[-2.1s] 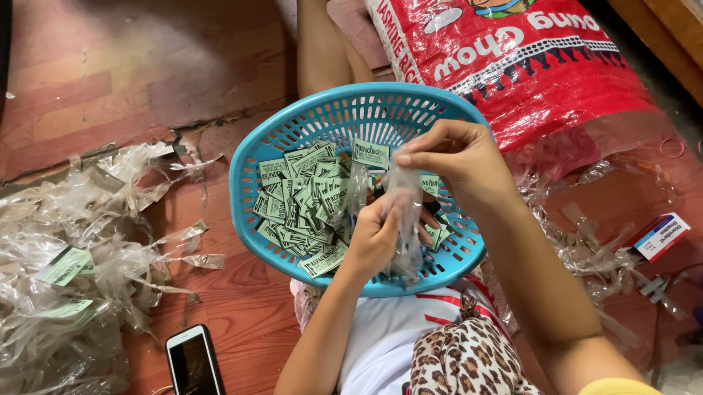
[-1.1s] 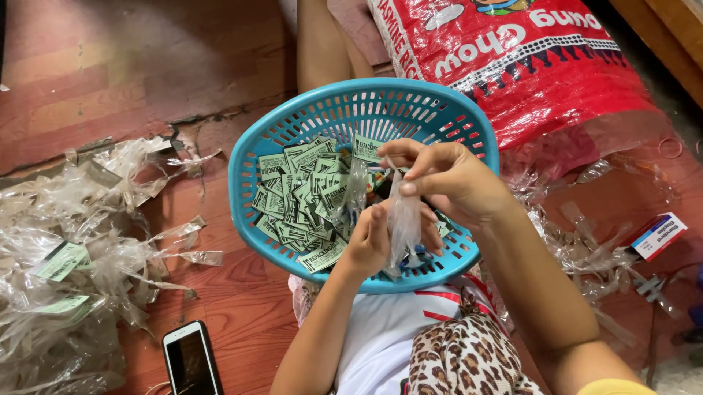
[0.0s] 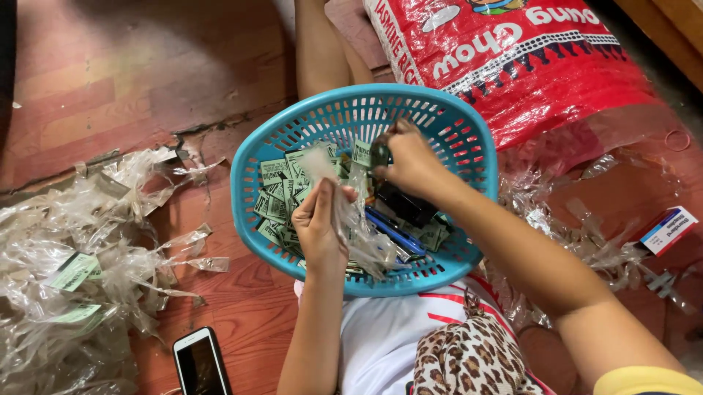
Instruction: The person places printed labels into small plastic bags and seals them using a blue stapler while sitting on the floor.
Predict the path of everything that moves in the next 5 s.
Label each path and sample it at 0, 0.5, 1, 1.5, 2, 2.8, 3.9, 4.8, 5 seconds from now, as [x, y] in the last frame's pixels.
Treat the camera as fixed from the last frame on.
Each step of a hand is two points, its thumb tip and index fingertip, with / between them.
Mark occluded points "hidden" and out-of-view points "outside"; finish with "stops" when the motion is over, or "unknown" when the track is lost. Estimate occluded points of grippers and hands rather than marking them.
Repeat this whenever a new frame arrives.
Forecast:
blue stapler: [395, 233] [395, 233] [395, 233] [395, 233] [399, 215] [462, 148] [410, 215] [397, 200] [397, 200]
bunch of clear plastic bags: [349, 219] [298, 212] [363, 220] [361, 222] [317, 219] [400, 197] [346, 220] [320, 210] [322, 212]
green printed label: [366, 155] [390, 200] [364, 161] [367, 151] [264, 150] [404, 178] [310, 155] [264, 162] [262, 171]
bunch of clear plastic bags: hidden hidden hidden hidden hidden hidden hidden [521, 217] [550, 202]
left hand: [328, 185]/[337, 177] [272, 161]/[285, 158] [355, 192]/[348, 214] [339, 200]/[354, 199] [279, 159]/[297, 168] [398, 186]/[397, 187] [321, 173]/[320, 163] [251, 164]/[199, 147] [251, 172]/[176, 168]
right hand: [371, 168]/[375, 142] [396, 216]/[403, 190] [365, 164]/[399, 163] [370, 159]/[404, 130] [384, 213]/[402, 189] [496, 98]/[442, 124] [401, 223]/[403, 204] [524, 210]/[524, 209] [574, 187]/[564, 176]

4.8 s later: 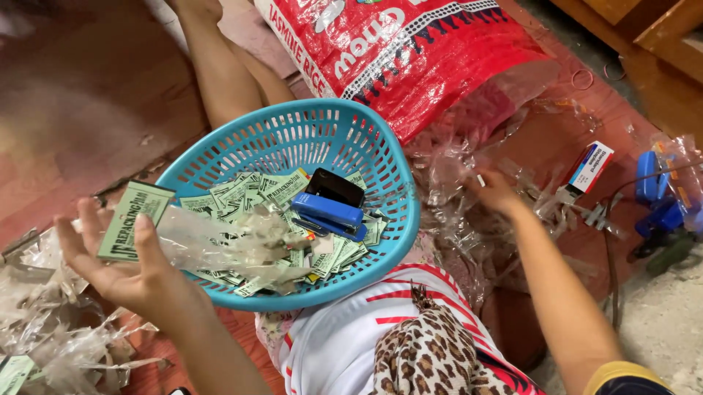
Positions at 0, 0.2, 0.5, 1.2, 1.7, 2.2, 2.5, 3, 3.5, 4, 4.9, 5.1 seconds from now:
bunch of clear plastic bags: [233, 247] [231, 250] [197, 279] stops
green printed label: [136, 222] [130, 235] [55, 304] stops
bunch of clear plastic bags: [461, 187] [477, 168] [509, 138] [491, 160] [409, 167] [293, 132] [381, 191] [349, 207] [358, 217] [337, 209] [314, 199] [330, 192]
left hand: [139, 220]/[65, 222] [138, 231]/[34, 256] [214, 218]/[194, 202] [498, 261]/[479, 166] [437, 176]/[453, 160] [344, 159]/[362, 162] [406, 234]/[391, 229] [369, 197]/[377, 174] [360, 199]/[368, 223] [307, 187]/[346, 172] [320, 183]/[331, 175] [355, 198]/[360, 190]
right hand: [461, 180]/[463, 178] [493, 149]/[484, 140] [558, 128]/[546, 119] [550, 158]/[539, 138] [455, 216]/[439, 206] [470, 175]/[460, 181] [407, 182]/[392, 177] [376, 208]/[369, 200] [378, 220]/[360, 183] [334, 207]/[359, 226] [351, 277]/[344, 269] [351, 195]/[356, 162]

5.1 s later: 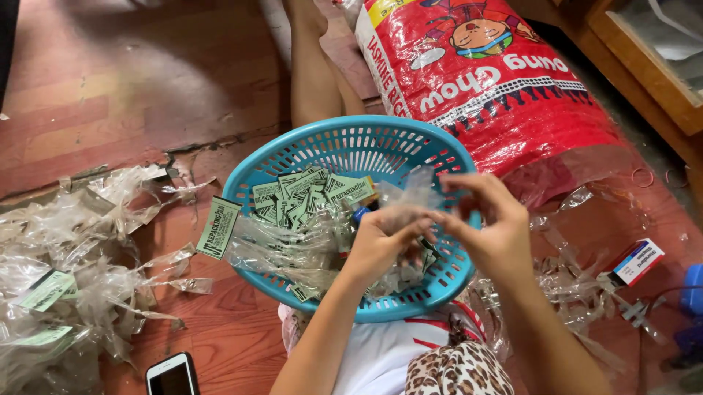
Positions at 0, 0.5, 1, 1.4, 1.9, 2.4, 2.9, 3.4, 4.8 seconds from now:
bunch of clear plastic bags: [288, 248] [288, 248] [288, 248] [288, 248] [288, 248] [288, 248] [288, 248] [269, 214] [362, 226]
green printed label: [219, 227] [219, 227] [219, 227] [219, 227] [219, 227] [219, 227] [219, 227] [227, 190] [356, 154]
bunch of clear plastic bags: [409, 208] [402, 220] [409, 230] [411, 234] [418, 238] [415, 245] [414, 235] [324, 230] [364, 228]
left hand: [427, 221]/[431, 216] [407, 202]/[427, 212] [406, 209]/[423, 215] [401, 202]/[413, 222] [414, 217]/[421, 216] [411, 216]/[416, 219] [409, 207]/[431, 213] [307, 208]/[331, 220] [374, 162]/[381, 181]
right hand: [433, 215]/[444, 188] [424, 208]/[438, 207] [415, 213]/[427, 201] [422, 216]/[435, 205] [419, 211]/[432, 201] [416, 207]/[428, 199] [407, 193]/[420, 185] [255, 172]/[266, 168] [389, 148]/[414, 138]

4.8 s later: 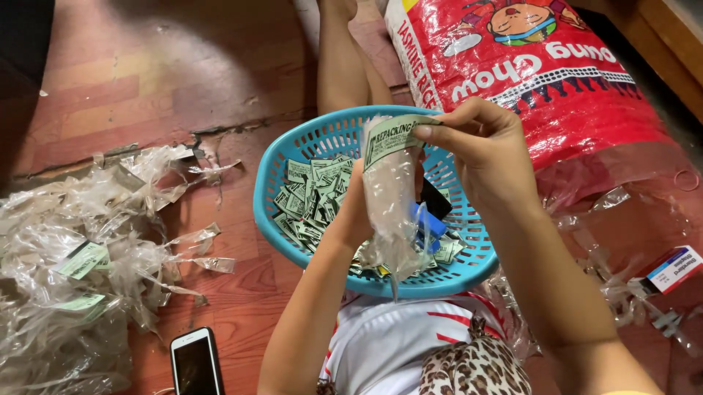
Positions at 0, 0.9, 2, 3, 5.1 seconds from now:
blue stapler: [425, 221] [425, 221] [405, 193] [458, 152] [471, 216]
bunch of clear plastic bags: [391, 214] [377, 219] [367, 230] [403, 221] hidden
green printed label: [398, 137] [363, 159] [321, 175] [391, 183] hidden
bunch of clear plastic bags: [390, 217] [375, 222] [370, 233] [405, 223] hidden
left hand: [403, 150]/[409, 169] [385, 179]/[376, 173] [353, 188]/[345, 181] [402, 185]/[398, 187] unknown
right hand: [421, 135]/[449, 126] [375, 160]/[387, 112] [397, 197]/[414, 173] [498, 115]/[452, 133] [598, 190]/[597, 184]

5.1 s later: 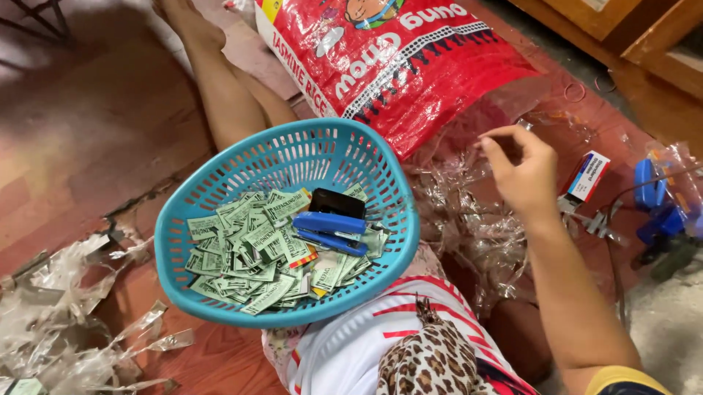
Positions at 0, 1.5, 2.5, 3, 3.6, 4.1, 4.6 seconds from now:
bunch of clear plastic bags: [461, 192] [464, 197] [358, 226] [287, 175] [315, 223] [336, 245] [330, 223]
right hand: [481, 145]/[478, 140] [510, 199]/[487, 201] [385, 212]/[393, 214] [410, 111]/[403, 127] [330, 265]/[331, 248] [316, 160]/[309, 147] [353, 184]/[354, 148]

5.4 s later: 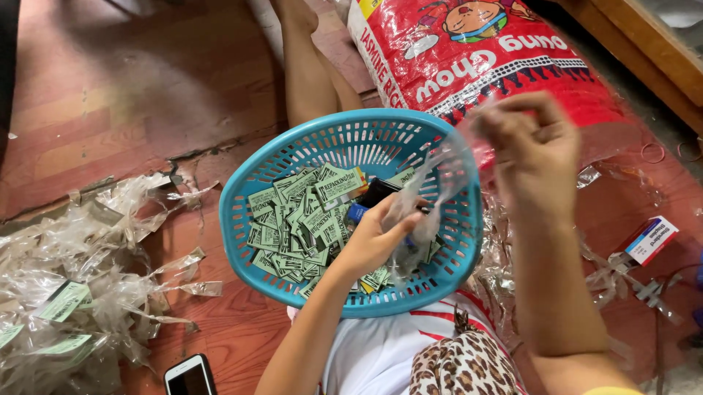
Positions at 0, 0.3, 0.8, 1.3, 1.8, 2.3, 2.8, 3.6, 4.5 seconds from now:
bunch of clear plastic bags: [423, 203] [385, 215] [387, 218] [398, 215] [418, 204] [371, 206] [374, 241] [324, 220] [358, 235]
green printed label: [339, 185] [339, 185] [339, 185] [339, 185] [339, 185] [339, 185] [339, 184] [338, 181] [378, 183]
left hand: [420, 219]/[427, 205] [381, 189]/[403, 185] [385, 191]/[400, 188] [398, 204]/[417, 211] [402, 215]/[414, 204] [365, 185]/[382, 181] [352, 170]/[362, 171] [286, 179]/[293, 173] [371, 195]/[372, 184]
right hand: [487, 113]/[501, 102] [645, 143]/[665, 124] [398, 200]/[409, 186] [395, 168]/[408, 156] [445, 140]/[458, 118] [620, 233]/[637, 218] [365, 192]/[373, 175] [343, 193]/[341, 167] [386, 197]/[406, 183]

